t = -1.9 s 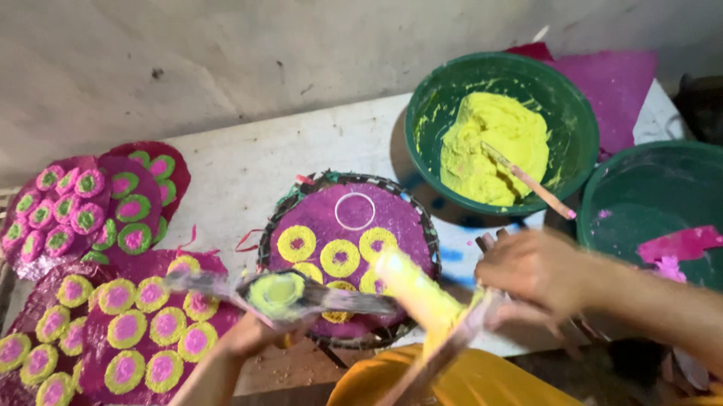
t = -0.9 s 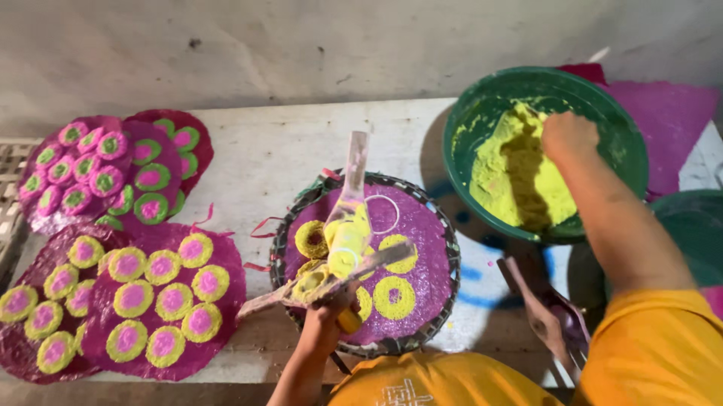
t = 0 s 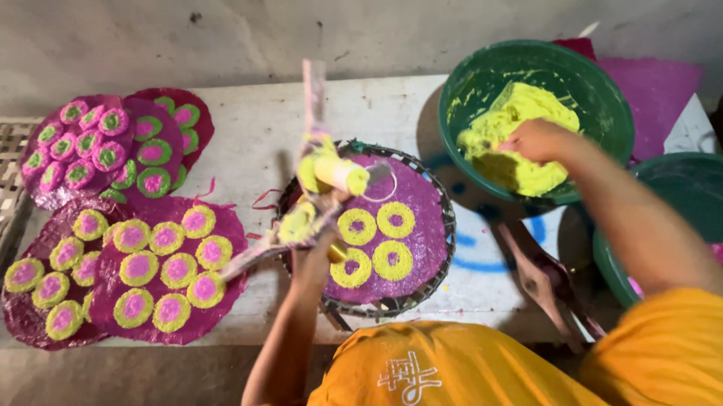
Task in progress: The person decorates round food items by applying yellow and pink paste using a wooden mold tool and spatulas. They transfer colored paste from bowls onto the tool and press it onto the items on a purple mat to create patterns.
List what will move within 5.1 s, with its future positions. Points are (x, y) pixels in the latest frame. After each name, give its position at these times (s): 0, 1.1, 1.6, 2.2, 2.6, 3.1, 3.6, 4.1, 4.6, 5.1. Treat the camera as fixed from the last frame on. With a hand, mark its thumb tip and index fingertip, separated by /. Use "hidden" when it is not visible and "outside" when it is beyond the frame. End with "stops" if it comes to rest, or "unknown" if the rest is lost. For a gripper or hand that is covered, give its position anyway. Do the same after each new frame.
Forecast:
wooden dough press with brass barrel: (312, 208) (336, 231) (321, 232) (295, 205) (304, 194) (329, 217) (324, 234) (268, 228) (300, 203) (297, 196)
wooden spatula: (505, 147) (406, 221) (391, 215) (346, 233) (365, 214) (392, 212) (398, 214) (360, 218) (364, 204) (511, 139)
left hand: (334, 230)/(331, 216) (354, 242)/(340, 209) (346, 239)/(315, 195) (305, 211)/(273, 180) (316, 205)/(283, 176) (336, 224)/(310, 186) (337, 240)/(329, 218) (292, 218)/(281, 200) (316, 211)/(294, 182) (321, 221)/(319, 209)
right hand: (505, 152)/(511, 152) (411, 241)/(401, 231) (390, 233)/(375, 219) (369, 251)/(355, 226) (380, 230)/(375, 213) (381, 225)/(377, 221) (391, 234)/(384, 226) (385, 230)/(368, 211) (380, 228)/(373, 215) (509, 153)/(522, 132)

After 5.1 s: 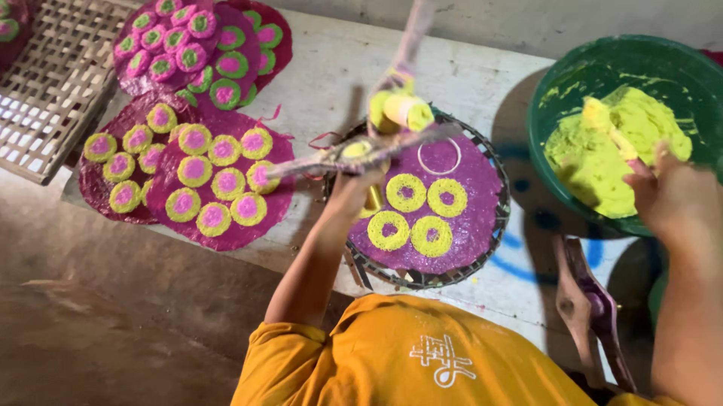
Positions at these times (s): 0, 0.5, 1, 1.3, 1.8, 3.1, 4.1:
wooden dough press with brass barrel: (371, 147) (451, 235) (433, 263) (468, 220) (546, 204) (557, 242) (462, 217)
wooden spatula: (627, 152) (616, 209) stops
round woven tray with purple mat and yellow dough rings: (420, 200) (420, 200) (420, 200) (390, 195) (402, 211) (381, 206) (381, 206)
thin white plastic ring: (439, 155) (439, 155) (439, 155) (439, 155) (447, 200) (429, 231) (430, 231)
left hand: (386, 178)/(387, 166) (437, 269)/(445, 240) (423, 292)/(422, 274) (388, 238)/(364, 197) (334, 221)/(328, 198) (415, 214)/(412, 206) (376, 166)/(391, 168)
right hand: (617, 167)/(643, 148) (555, 215)/(549, 153) (453, 304)/(447, 227) (477, 302)/(464, 264) (513, 272)/(508, 229) (514, 305)/(517, 261) (507, 224)/(517, 266)

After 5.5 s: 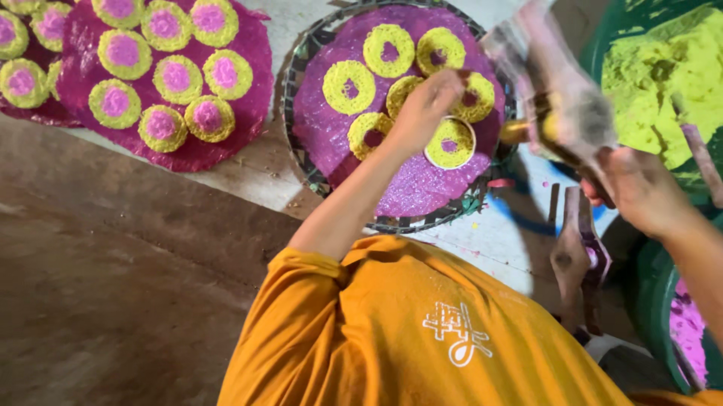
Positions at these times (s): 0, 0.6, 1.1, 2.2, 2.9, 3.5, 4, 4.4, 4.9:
wooden dough press with brass barrel: (563, 115) (634, 158) (561, 151) (460, 128) (478, 142) (587, 184) (591, 172) (582, 149) (581, 200)
thin white plastic ring: (450, 142) (432, 159) (415, 172) (421, 156) (421, 156) (421, 164) (340, 158) (318, 132) (312, 103)
left hand: (457, 92)/(454, 71) (430, 197)/(418, 123) (418, 198)/(406, 130) (359, 57)/(381, 82) (381, 83)/(414, 87) (423, 195)/(417, 126) (352, 185)/(309, 115) (337, 159)/(285, 100) (329, 134)/(280, 70)
right hand: (621, 151)/(583, 171) (679, 221)/(585, 205) (617, 198)/(541, 203) (491, 135)/(508, 158) (539, 158)/(545, 194) (614, 233)/(555, 218) (619, 222)/(563, 201) (605, 200)/(564, 166) (580, 244)/(587, 214)

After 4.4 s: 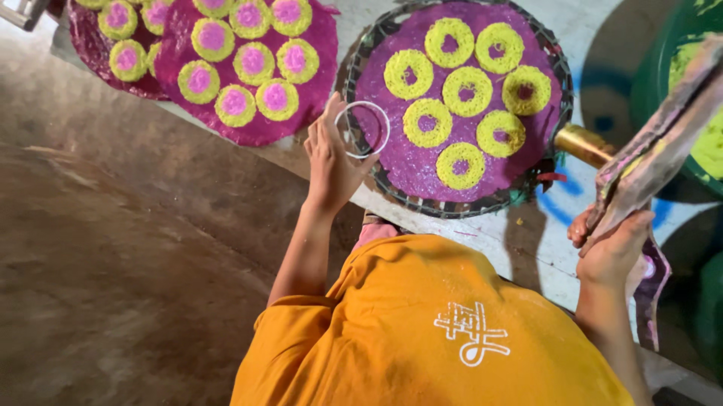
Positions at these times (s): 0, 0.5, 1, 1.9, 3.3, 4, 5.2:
wooden dough press with brass barrel: (635, 169) (628, 223) (624, 225) (496, 328) (495, 169) (494, 173) (423, 122)
thin white plastic ring: (361, 130) (358, 102) (378, 104) stops
left hand: (375, 158)/(333, 97) (370, 133)/(331, 68) (391, 129)/(349, 64) (431, 291)/(447, 288) (473, 212)/(477, 209) (466, 209)/(471, 204) (430, 157)/(434, 145)
right hand: (656, 225)/(613, 186) (623, 269)/(634, 239) (603, 268)/(612, 238) (586, 389)/(572, 339) (701, 247)/(713, 259) (672, 224)/(631, 224) (692, 93)/(687, 100)

